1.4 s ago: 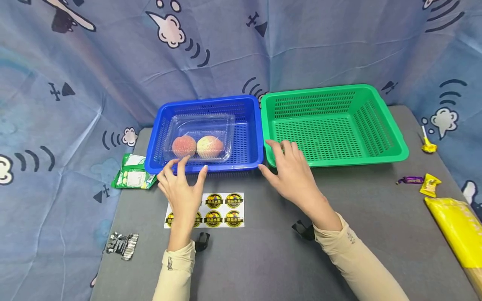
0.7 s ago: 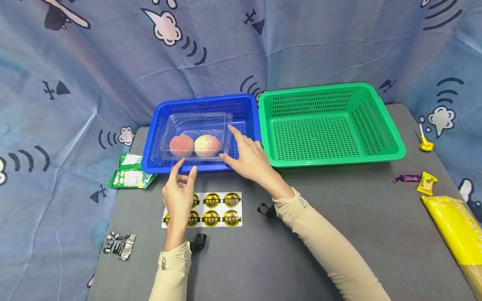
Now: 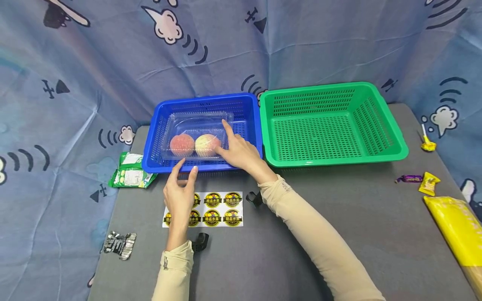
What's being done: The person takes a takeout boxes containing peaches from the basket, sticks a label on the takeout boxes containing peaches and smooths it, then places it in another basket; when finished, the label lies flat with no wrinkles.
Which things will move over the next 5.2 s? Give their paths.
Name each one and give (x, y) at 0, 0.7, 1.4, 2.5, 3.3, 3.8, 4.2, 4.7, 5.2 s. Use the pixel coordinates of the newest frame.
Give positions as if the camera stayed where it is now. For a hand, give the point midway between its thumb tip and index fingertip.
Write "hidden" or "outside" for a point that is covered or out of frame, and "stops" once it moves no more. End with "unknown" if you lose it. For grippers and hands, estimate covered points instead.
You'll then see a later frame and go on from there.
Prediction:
clear takeout box of peaches: (197, 136) (199, 134) (206, 131) (217, 119) (267, 127) (290, 143) (307, 159) (332, 185) (329, 204)
right hand: (227, 133) (230, 126) (237, 118) (261, 111) (319, 121) (345, 138) (365, 155) (395, 181) (386, 201)

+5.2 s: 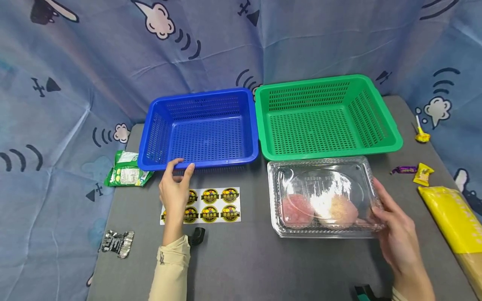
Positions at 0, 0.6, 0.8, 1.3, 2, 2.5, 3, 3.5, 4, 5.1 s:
white sheet of round labels: (200, 206) (200, 206) (200, 206) (200, 206) (200, 206) (200, 206) (200, 206) (200, 206) (207, 205) (216, 212)
round yellow and black label: (191, 196) (191, 196) (191, 196) (191, 196) (191, 196) (191, 196) (191, 196) (191, 196) (195, 196) (206, 200)
left hand: (196, 160) (196, 161) (196, 161) (197, 161) (196, 161) (196, 160) (173, 171) (177, 189) (181, 196) (186, 190)
right hand: (381, 193) (372, 194) (370, 194) (367, 195) (371, 195) (377, 190) (354, 187) (329, 184) (313, 191) (309, 193)

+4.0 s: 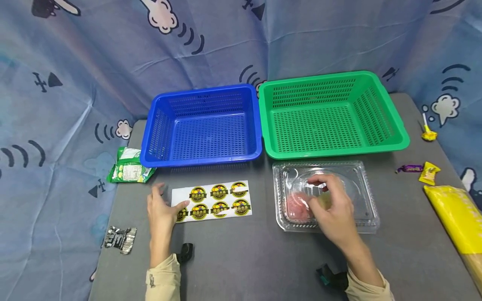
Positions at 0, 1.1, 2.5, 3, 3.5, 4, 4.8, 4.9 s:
white sheet of round labels: (210, 202) (219, 210) (247, 214) (248, 215) stops
round yellow and black label: (197, 194) (209, 198) (249, 204) (251, 205) (253, 206) stops
left hand: (183, 194) (189, 187) (234, 191) stops
right hand: (317, 190) (313, 192) (265, 203) (267, 203) (268, 205) stops

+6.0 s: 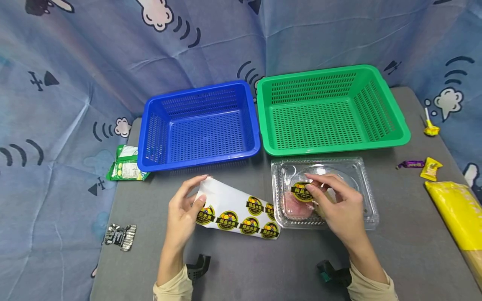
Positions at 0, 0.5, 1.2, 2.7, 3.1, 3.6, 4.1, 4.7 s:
round yellow and black label: (303, 191) (323, 190) stops
left hand: (214, 187) (206, 186) (205, 188) (289, 195) stops
right hand: (315, 183) (336, 183) (335, 181) (330, 180) (330, 180) (329, 180) (330, 178) (333, 175)

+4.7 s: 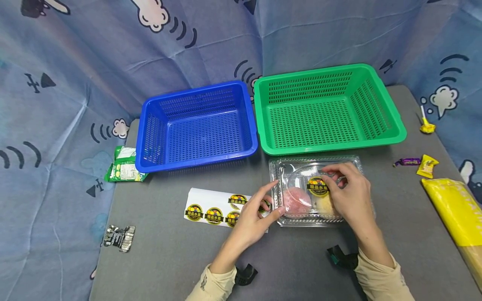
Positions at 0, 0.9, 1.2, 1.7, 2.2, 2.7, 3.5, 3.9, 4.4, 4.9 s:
clear takeout box of peaches: (320, 191) (320, 191) (320, 191) (320, 191) (320, 191) (321, 191) (321, 193) (323, 195) (341, 196) (329, 127)
round yellow and black label: (318, 186) (318, 186) (318, 186) (318, 186) (318, 186) (318, 187) (318, 189) (322, 191) (336, 189) (323, 125)
left hand: (289, 194) (289, 194) (289, 194) (289, 195) (289, 195) (290, 195) (290, 197) (289, 198) (293, 193) (283, 143)
right hand: (330, 173) (327, 177) (341, 175) (369, 150) (372, 138) (371, 145) stops

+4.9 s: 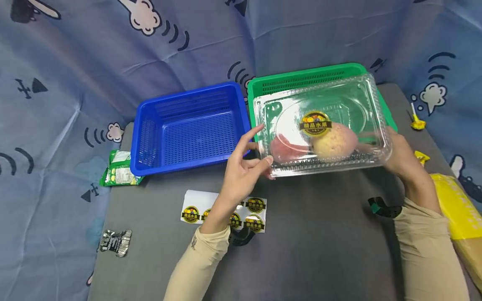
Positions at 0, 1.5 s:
clear takeout box of peaches: (320, 126) (302, 114)
round yellow and black label: (315, 125) (306, 108)
left hand: (276, 143) (284, 112)

